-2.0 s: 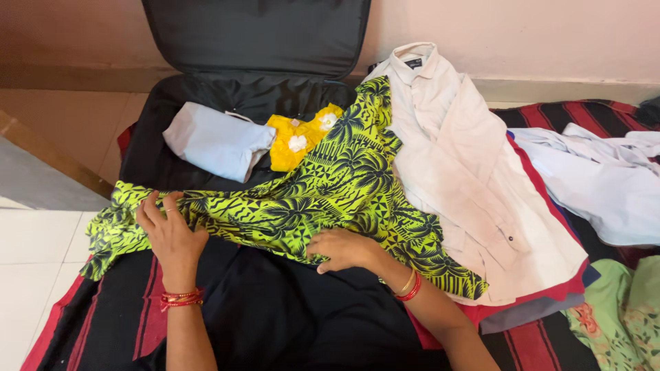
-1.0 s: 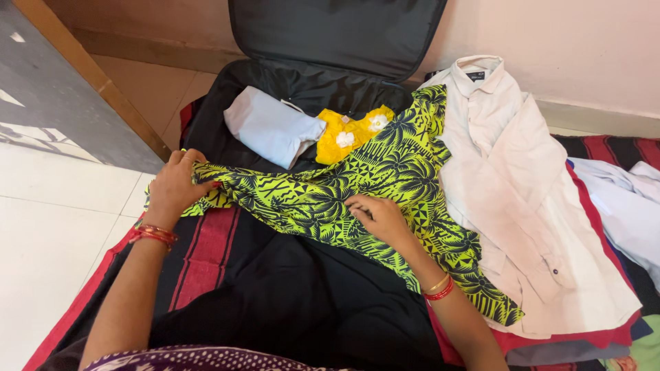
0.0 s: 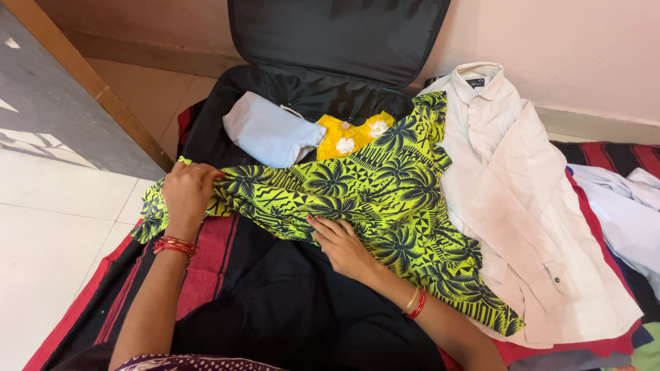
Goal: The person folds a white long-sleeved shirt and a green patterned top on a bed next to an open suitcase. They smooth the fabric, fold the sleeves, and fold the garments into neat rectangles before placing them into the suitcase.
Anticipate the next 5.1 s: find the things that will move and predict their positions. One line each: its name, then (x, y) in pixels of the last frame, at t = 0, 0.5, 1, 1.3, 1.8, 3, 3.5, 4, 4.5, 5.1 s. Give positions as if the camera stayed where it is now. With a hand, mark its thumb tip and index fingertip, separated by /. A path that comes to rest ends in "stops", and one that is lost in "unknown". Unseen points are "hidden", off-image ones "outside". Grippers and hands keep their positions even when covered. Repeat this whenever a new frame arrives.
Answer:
green palm-patterned top: (356, 201) (350, 202) (343, 207) (343, 206) (341, 206) (335, 204) (335, 206) (333, 200) (330, 201) (338, 215)
left hand: (214, 171)/(213, 173) (180, 162)/(180, 163) (187, 173)/(182, 166) (196, 172)/(194, 168) (208, 174)/(200, 170) (176, 161)/(166, 158) (182, 187)/(170, 177) (152, 168)/(152, 164) (158, 148)/(143, 142) (218, 164)/(220, 167)
right hand: (325, 249)/(314, 233) (332, 263)/(323, 257) (341, 236)/(334, 229) (357, 215)/(352, 208) (367, 209)/(361, 205) (363, 211)/(363, 203) (365, 211)/(362, 204) (370, 207)/(368, 200) (400, 192)/(399, 186) (402, 189)/(401, 185)

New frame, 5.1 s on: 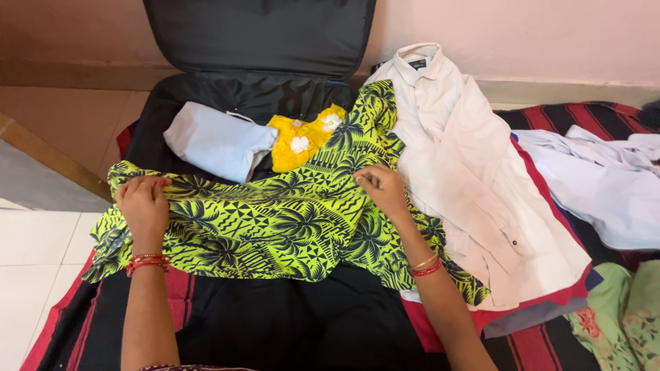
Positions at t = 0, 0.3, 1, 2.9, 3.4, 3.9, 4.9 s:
green palm-patterned top: (299, 214) (301, 212) (297, 211) (297, 205) (297, 208) (295, 208) (321, 201)
right hand: (359, 178)/(357, 174) (397, 160)/(399, 150) (392, 168)/(391, 160) (419, 171)/(422, 162) (418, 171)/(419, 164) (417, 170)/(418, 163) (408, 169)/(413, 145)

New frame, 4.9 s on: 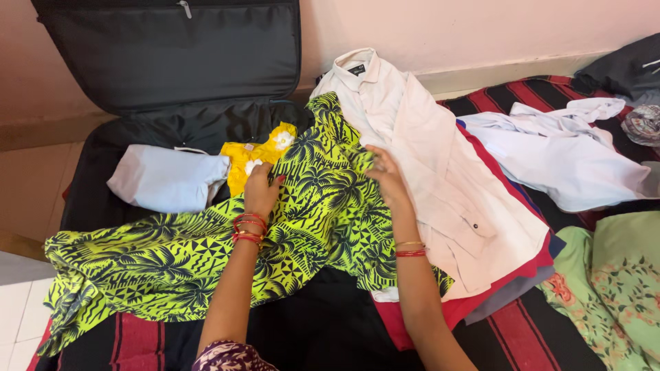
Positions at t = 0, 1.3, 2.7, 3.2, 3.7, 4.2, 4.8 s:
green palm-patterned top: (284, 222) (367, 200) (152, 339) (179, 331) (433, 281) (417, 321) (422, 307)
left hand: (283, 177)/(272, 165) (351, 286)/(329, 232) (77, 366)/(55, 357) (75, 352)/(67, 355) (214, 271)/(213, 276) (370, 288)/(366, 279) (348, 274)/(338, 238)
right hand: (366, 174)/(366, 150) (341, 200)/(346, 144) (260, 288)/(222, 271) (315, 231)/(302, 230) (511, 214)/(522, 175) (454, 281)/(431, 233) (436, 217)/(427, 202)

